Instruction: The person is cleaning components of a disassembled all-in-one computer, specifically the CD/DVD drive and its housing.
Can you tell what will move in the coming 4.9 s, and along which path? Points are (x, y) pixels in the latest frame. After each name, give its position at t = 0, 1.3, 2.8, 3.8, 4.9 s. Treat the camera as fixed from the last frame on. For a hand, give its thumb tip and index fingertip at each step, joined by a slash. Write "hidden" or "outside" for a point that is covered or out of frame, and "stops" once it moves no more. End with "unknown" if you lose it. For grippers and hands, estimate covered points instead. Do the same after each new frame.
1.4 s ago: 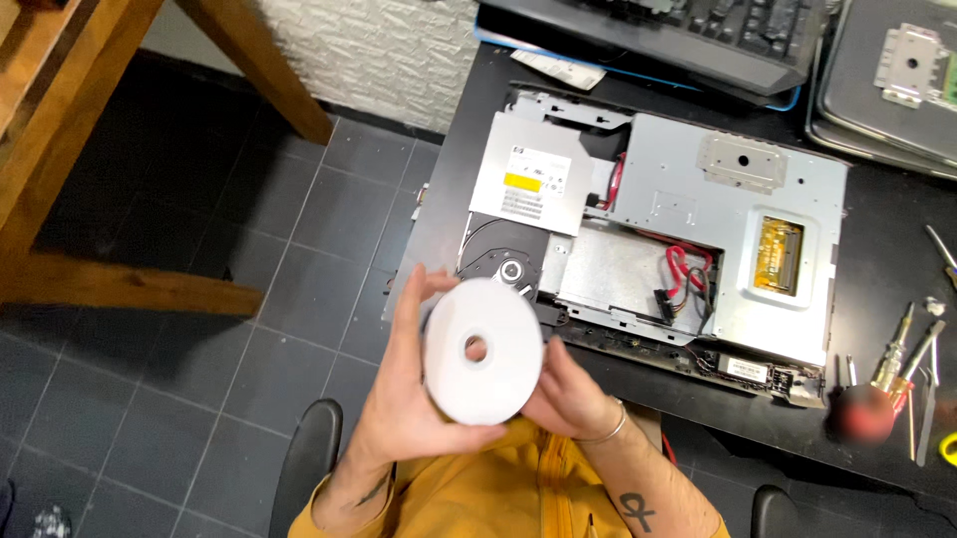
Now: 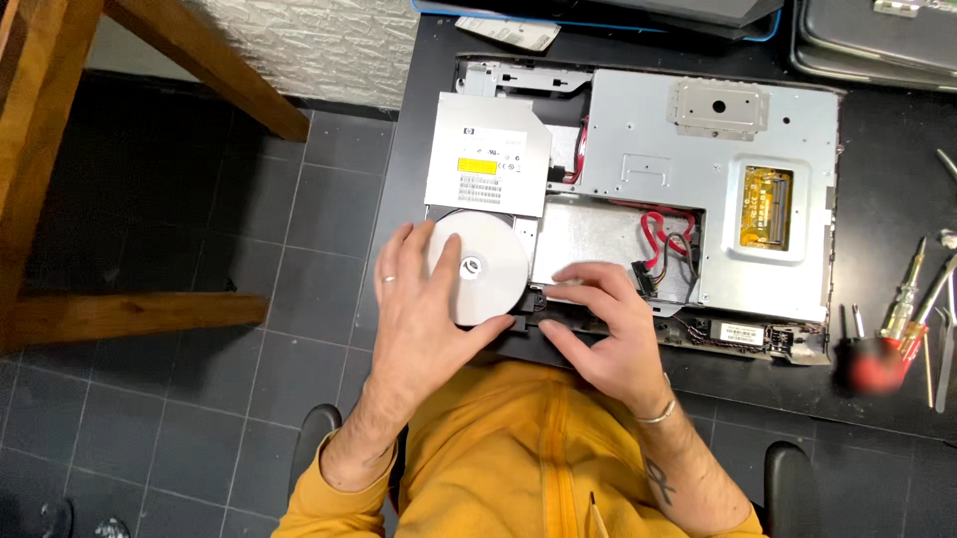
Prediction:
white-topped DVD disc: (473, 267) (476, 264) (334, 266) (301, 281) (287, 279)
left hand: (509, 323)/(456, 242) (525, 302)/(457, 228) (323, 319)/(336, 262) (230, 297)/(278, 249) (237, 329)/(259, 254)
right hand: (543, 319)/(545, 295) (532, 298)/(551, 248) (560, 291)/(560, 266) (537, 322)/(543, 316) (543, 326)/(550, 318)

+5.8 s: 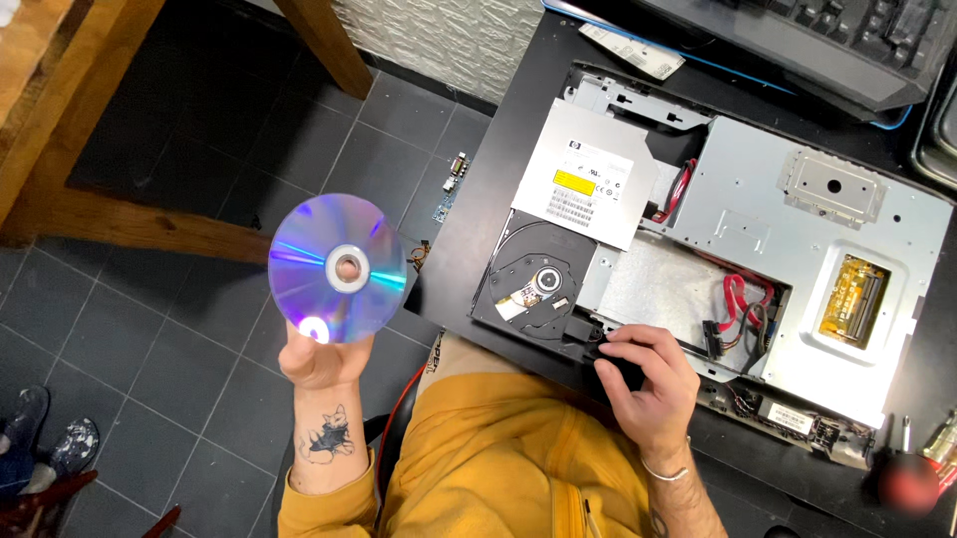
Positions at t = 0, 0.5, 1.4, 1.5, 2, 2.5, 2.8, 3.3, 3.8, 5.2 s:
white-topped DVD disc: (341, 267) (341, 266) (409, 274) (410, 273) (399, 267) (403, 265) (431, 275) (438, 257) (488, 257) (551, 280)
left hand: (302, 338)/(310, 274) (307, 340)/(311, 289) (434, 315)/(415, 284) (431, 313)/(415, 282) (414, 306)/(403, 273) (428, 318)/(409, 274) (452, 337)/(430, 284) (449, 323)/(432, 270) (482, 332)/(479, 269) (531, 341)/(536, 283)
right hand: (602, 354)/(605, 349) (598, 353)/(601, 348) (592, 352)/(595, 349) (592, 352)/(595, 349) (591, 354)/(595, 349) (591, 352)/(594, 349) (592, 352)/(595, 347) (592, 352)/(597, 348) (568, 367)/(589, 352) (581, 354)/(588, 345)

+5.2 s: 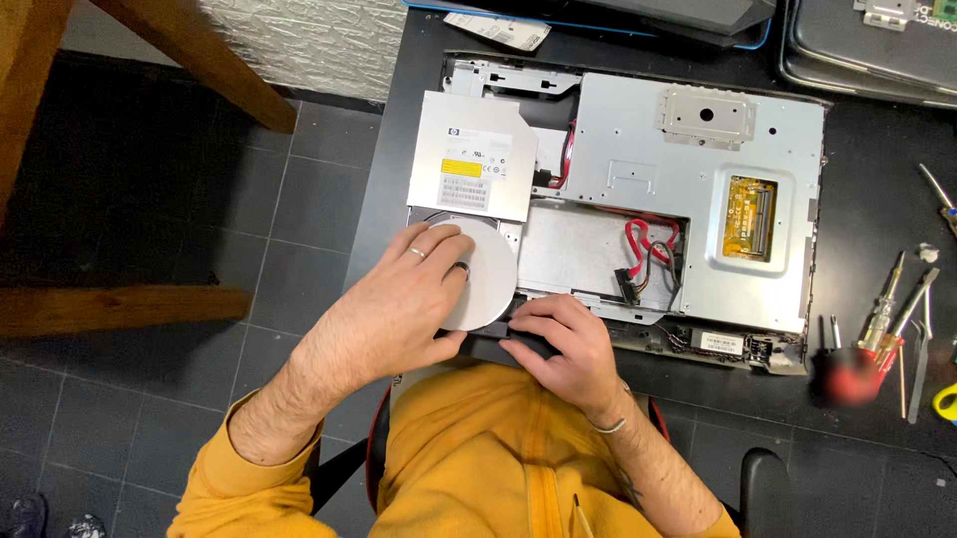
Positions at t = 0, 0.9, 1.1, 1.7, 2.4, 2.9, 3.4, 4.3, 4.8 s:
white-topped DVD disc: (464, 272) (463, 269) (463, 269) (461, 268) (459, 268) (460, 268) (464, 268) (495, 268) (490, 264)
left hand: (458, 334)/(449, 278) (463, 331)/(464, 268) (459, 322)/(464, 269) (453, 315)/(466, 268) (452, 320)/(465, 274) (457, 329)/(466, 274) (447, 346)/(469, 275) (484, 335)/(501, 281) (484, 337)/(493, 273)
right hand: (507, 335)/(510, 325) (509, 334)/(512, 327) (508, 335)/(511, 328) (506, 336)/(509, 328) (503, 332)/(500, 334) (503, 328)/(503, 331) (515, 327)/(516, 328) (548, 320)/(558, 310) (494, 311)/(503, 259)

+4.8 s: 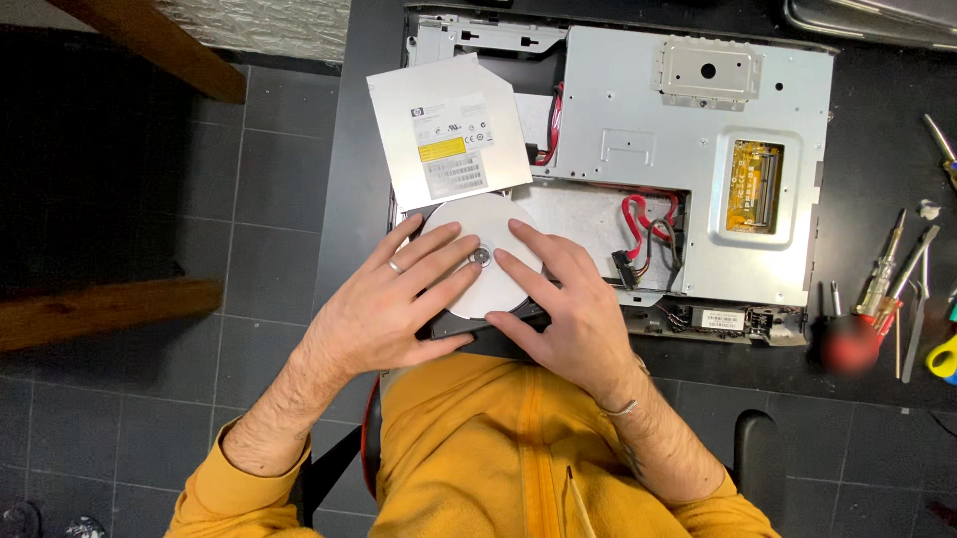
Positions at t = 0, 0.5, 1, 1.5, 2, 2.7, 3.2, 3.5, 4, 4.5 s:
white-topped DVD disc: (480, 256) (482, 253) (483, 254) (479, 253) (481, 254) (481, 254) (483, 261) (494, 273) (520, 309) hidden
silver slim HP optical drive: (455, 157) (454, 155) (452, 156) (452, 155) (455, 158) (458, 159) (451, 170) (467, 217) (501, 252) (511, 255)
left hand: (479, 335)/(485, 268) (476, 331)/(484, 263) (477, 329)/(484, 264) (474, 329)/(481, 270) (343, 191)/(330, 148) (383, 94)/(348, 57) (364, 97)/(357, 89) (391, 157)/(368, 113) (440, 218)/(437, 187) (448, 225)/(443, 193)
right hand: (488, 308)/(495, 252) (485, 308)/(494, 253) (484, 305)/(492, 256) (485, 305)/(493, 255) (528, 333)/(557, 316) (504, 340)/(474, 338) (506, 324)/(479, 361) (521, 328)/(501, 363) (540, 319)/(515, 329) (549, 314)/(519, 336)

